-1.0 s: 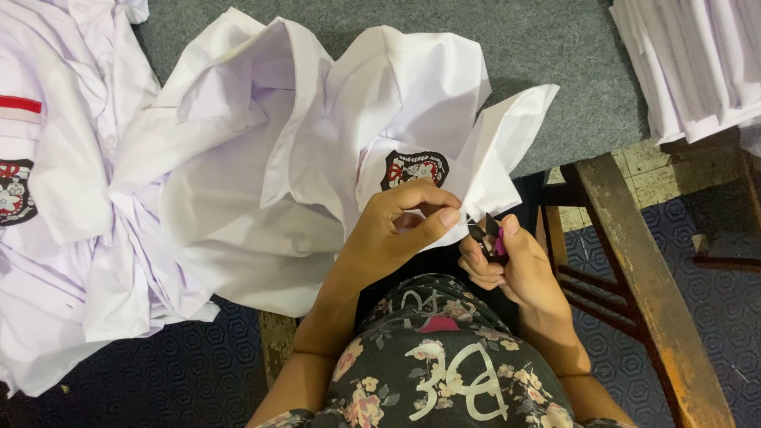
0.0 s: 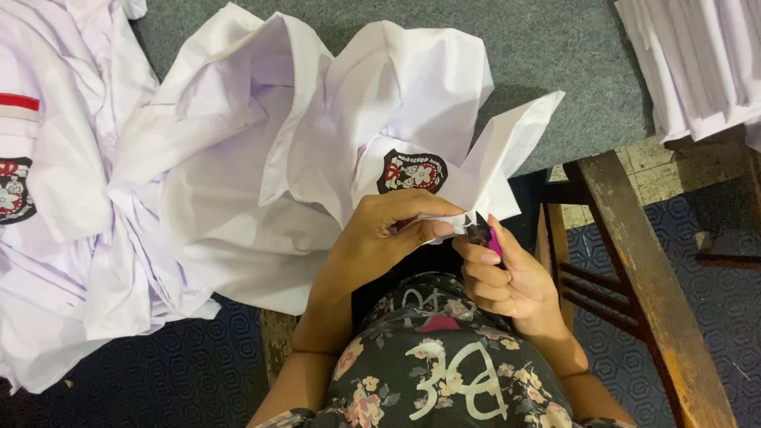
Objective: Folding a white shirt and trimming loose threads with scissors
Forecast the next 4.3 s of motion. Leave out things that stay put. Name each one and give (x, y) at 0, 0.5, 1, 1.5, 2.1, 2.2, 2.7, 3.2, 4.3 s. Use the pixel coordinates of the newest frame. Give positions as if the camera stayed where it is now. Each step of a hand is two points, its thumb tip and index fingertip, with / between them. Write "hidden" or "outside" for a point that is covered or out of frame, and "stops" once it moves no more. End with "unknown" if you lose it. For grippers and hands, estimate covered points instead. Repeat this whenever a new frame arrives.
black and pink thread snips: (485, 234) (484, 234) (481, 230) (481, 232) (484, 234) (487, 235) (506, 220) (548, 217) (527, 221)
left hand: (451, 223)/(461, 214) (450, 226)/(462, 214) (448, 229)/(455, 211) (449, 232)/(456, 212) (449, 226)/(458, 210) (444, 220)/(456, 206) (446, 222)/(449, 207) (440, 210)/(455, 197) (447, 217)/(474, 189)
right hand: (495, 216)/(494, 257) (493, 217)/(491, 258) (496, 214)/(484, 254) (496, 218)/(482, 256) (498, 217)/(486, 258) (499, 217)/(490, 259) (481, 231)/(480, 230) (486, 211)/(509, 179) (513, 232)/(534, 186)

